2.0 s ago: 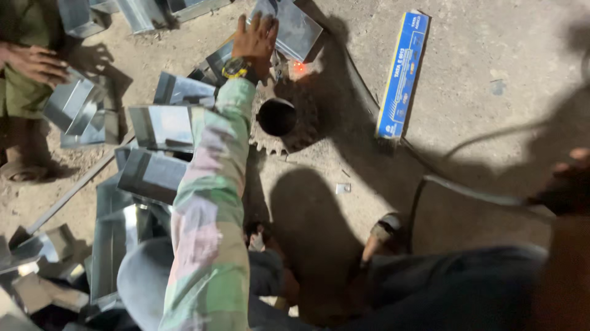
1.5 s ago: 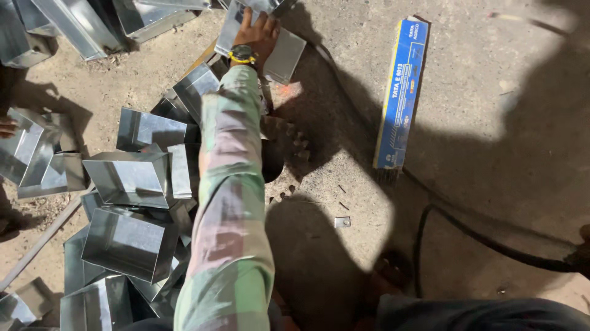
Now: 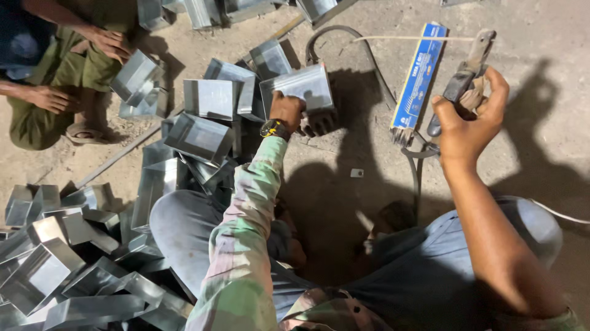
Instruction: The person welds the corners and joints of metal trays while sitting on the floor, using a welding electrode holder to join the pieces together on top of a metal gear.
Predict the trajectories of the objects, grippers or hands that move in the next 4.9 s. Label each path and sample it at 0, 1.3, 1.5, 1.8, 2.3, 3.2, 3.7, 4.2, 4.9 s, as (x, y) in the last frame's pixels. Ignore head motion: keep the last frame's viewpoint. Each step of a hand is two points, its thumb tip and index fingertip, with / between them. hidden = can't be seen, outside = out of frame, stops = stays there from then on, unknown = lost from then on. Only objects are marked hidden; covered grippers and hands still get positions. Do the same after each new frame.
welding electrode holder with rod: (461, 85) (439, 84) (433, 87) (431, 88) (428, 89) (432, 91) (441, 86) (429, 87) (427, 88)
rectangular sheet-metal tray: (297, 92) (295, 80) stops
left hand: (298, 110)/(304, 106) (290, 69)/(287, 58) (244, 76)/(242, 73) (221, 85)/(222, 84) (220, 85)/(223, 85) (224, 85)/(224, 85) (225, 86)/(225, 86) stops
right hand: (440, 103)/(478, 76) (419, 107)/(459, 73) (413, 107)/(454, 73) (414, 108)/(451, 74) (411, 109)/(449, 74) (417, 115)/(452, 75) (414, 105)/(460, 74) (410, 107)/(449, 74) (407, 109)/(449, 76)

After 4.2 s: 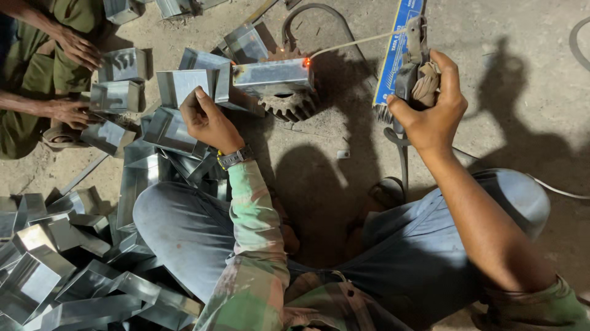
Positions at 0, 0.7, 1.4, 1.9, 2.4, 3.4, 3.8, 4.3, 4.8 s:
rectangular sheet-metal tray: (271, 75) (271, 75) (271, 75) (271, 71) (272, 66) (271, 64) (272, 59) (269, 66) (269, 66)
left hand: (198, 92)/(202, 91) (199, 91)/(203, 90) (200, 90)/(203, 89) (270, 84)/(271, 64) (264, 72)/(269, 64) (263, 73)/(268, 61) (261, 69)/(265, 59) (263, 73)/(265, 63) (262, 75)/(265, 67)

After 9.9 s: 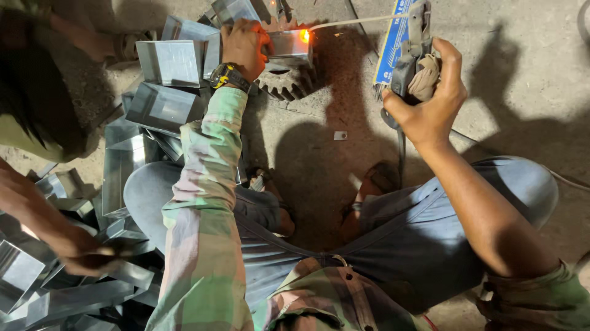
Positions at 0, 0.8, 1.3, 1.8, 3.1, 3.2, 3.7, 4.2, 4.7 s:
welding electrode holder with rod: (411, 59) (423, 55) (413, 58) (412, 61) (413, 62) (414, 60) (409, 61) (415, 62) (465, 53)
right hand: (392, 90)/(432, 49) (393, 86)/(446, 44) (391, 89)/(433, 48) (393, 90)/(432, 51) (392, 92)/(433, 52) (392, 92)/(432, 53) (389, 90)/(430, 51) (397, 90)/(435, 51) (433, 75)/(495, 36)

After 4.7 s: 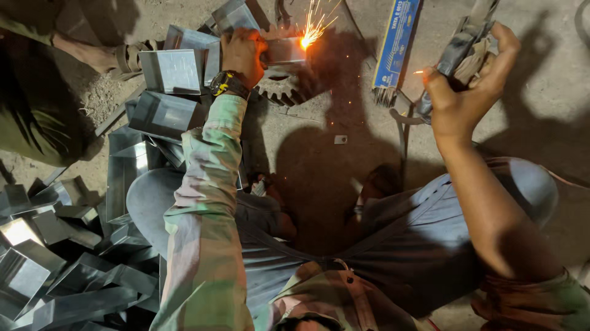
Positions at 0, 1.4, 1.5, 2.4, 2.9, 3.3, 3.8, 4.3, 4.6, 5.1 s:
welding electrode holder with rod: (459, 51) (505, 76) (508, 76) (512, 72) (452, 79) (390, 95) (391, 90) (366, 73) (374, 73) (373, 73)
rectangular sheet-metal tray: (267, 52) (258, 67) (269, 88) outside hidden hidden hidden hidden hidden hidden
rectangular sheet-metal tray: (163, 116) (163, 116) (163, 116) (163, 116) (163, 116) (152, 126) (214, 61) (260, 62) (256, 58) (256, 58)
left hand: (262, 62)/(265, 55) (231, 87)/(227, 60) (243, 104)/(241, 80) outside (149, 100)/(141, 100) (196, 113)/(186, 115) (230, 53)/(219, 61) (304, 67)/(290, 60) (247, 113)/(236, 108) (221, 120)/(211, 117)
right hand: (429, 73)/(488, 34) (513, 65)/(545, 56) (517, 66)/(549, 53) (513, 62)/(547, 52) (469, 54)/(459, 64) (372, 104)/(408, 76) (369, 106)/(409, 81) (346, 101)/(385, 66) (357, 94)/(394, 60) (356, 94)/(389, 60)

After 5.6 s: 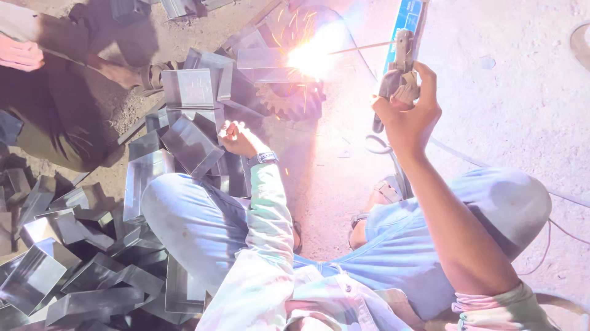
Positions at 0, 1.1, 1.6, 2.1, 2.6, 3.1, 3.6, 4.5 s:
rectangular sheet-metal tray: (275, 65) (268, 72) (264, 79) (271, 73) (273, 69) (273, 69) (271, 68) (277, 85)
left hand: (222, 131)/(224, 131) (252, 68)/(245, 67) (282, 60)/(281, 57) (271, 82)/(265, 66) (233, 54)/(232, 49) (227, 49)/(225, 45) (265, 68)/(251, 47) (270, 55)/(276, 61)

